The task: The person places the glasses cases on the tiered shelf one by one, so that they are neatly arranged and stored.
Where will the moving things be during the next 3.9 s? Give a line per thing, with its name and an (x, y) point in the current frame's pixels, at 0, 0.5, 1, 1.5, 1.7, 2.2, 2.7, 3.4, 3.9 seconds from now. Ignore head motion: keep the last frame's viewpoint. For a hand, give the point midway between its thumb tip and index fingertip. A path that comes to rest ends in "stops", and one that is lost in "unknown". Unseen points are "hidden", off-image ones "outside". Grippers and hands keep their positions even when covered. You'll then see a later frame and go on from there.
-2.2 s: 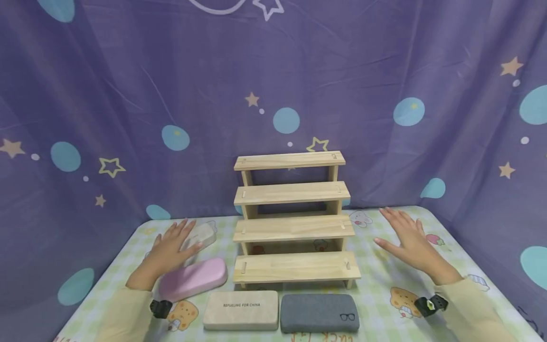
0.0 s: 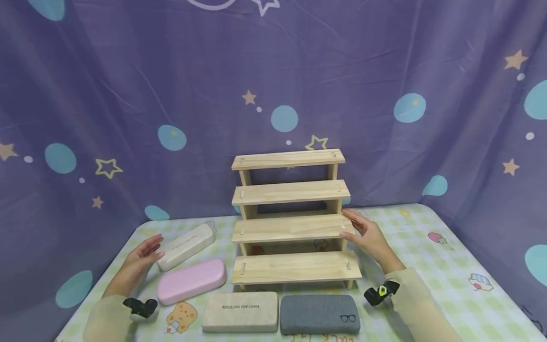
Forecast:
white glasses case: (185, 247) (185, 246) (185, 246) (185, 246) (184, 246) (180, 241) (175, 226) (184, 197) (217, 184)
left hand: (157, 243) (162, 248) (164, 252) (165, 252) (166, 253) (159, 247) (150, 231) (159, 200) (192, 184)

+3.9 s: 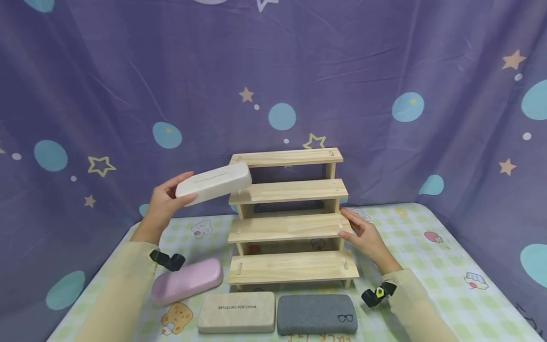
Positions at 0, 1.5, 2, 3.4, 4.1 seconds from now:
white glasses case: (214, 183) (273, 148) (283, 147) (286, 150) (287, 151)
left hand: (188, 183) (248, 147) (260, 143) stops

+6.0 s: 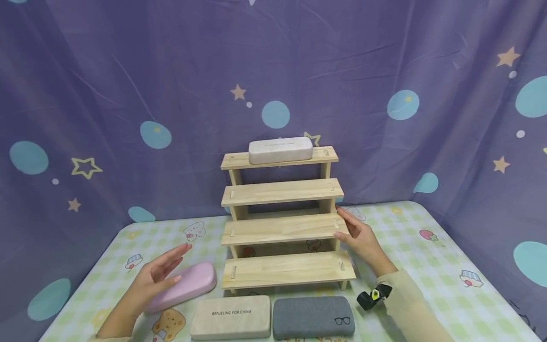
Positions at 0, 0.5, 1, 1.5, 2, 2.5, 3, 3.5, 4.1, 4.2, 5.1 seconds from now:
pink glasses case: (182, 287) (182, 287) (182, 287) (178, 287) (179, 286) (178, 284) (177, 285) (169, 280) (171, 260) (175, 258) (214, 233)
left hand: (176, 261) (154, 278) (149, 283) (156, 286) (160, 287) (159, 288) (158, 288) (149, 282) (150, 264) (154, 262) (192, 235)

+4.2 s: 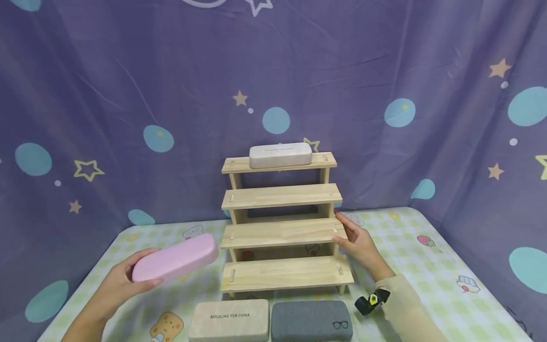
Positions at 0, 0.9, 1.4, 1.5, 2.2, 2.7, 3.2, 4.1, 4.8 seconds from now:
pink glasses case: (175, 259) (214, 235) (237, 211) (240, 207) (266, 190) (277, 188) (279, 189) stops
left hand: (153, 263) (192, 237) (216, 213) (218, 209) (245, 190) (256, 187) (258, 186) (261, 186) (250, 188)

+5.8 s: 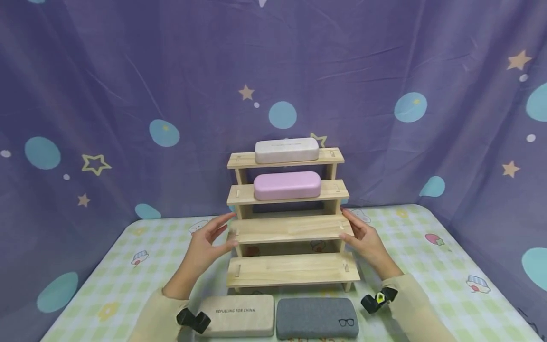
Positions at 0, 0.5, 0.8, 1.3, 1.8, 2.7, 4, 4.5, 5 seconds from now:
beige glasses case with printed text: (235, 315) (235, 315) (235, 315) (235, 315) (235, 315) (234, 315) (232, 319) (244, 307) (256, 279)
left hand: (230, 228) (224, 266) (219, 285) (216, 300) (213, 303) (214, 307) (209, 308) (218, 298) (229, 275)

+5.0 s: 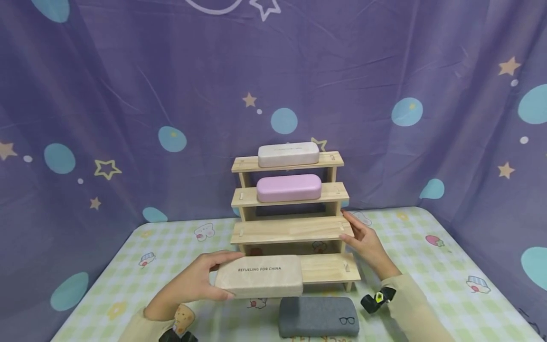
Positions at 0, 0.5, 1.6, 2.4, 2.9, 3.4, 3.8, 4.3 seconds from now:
beige glasses case with printed text: (259, 276) (275, 246) (293, 227) stops
left hand: (233, 273) (249, 246) (270, 226) (273, 224) (273, 225) (270, 225) (260, 232) (261, 253)

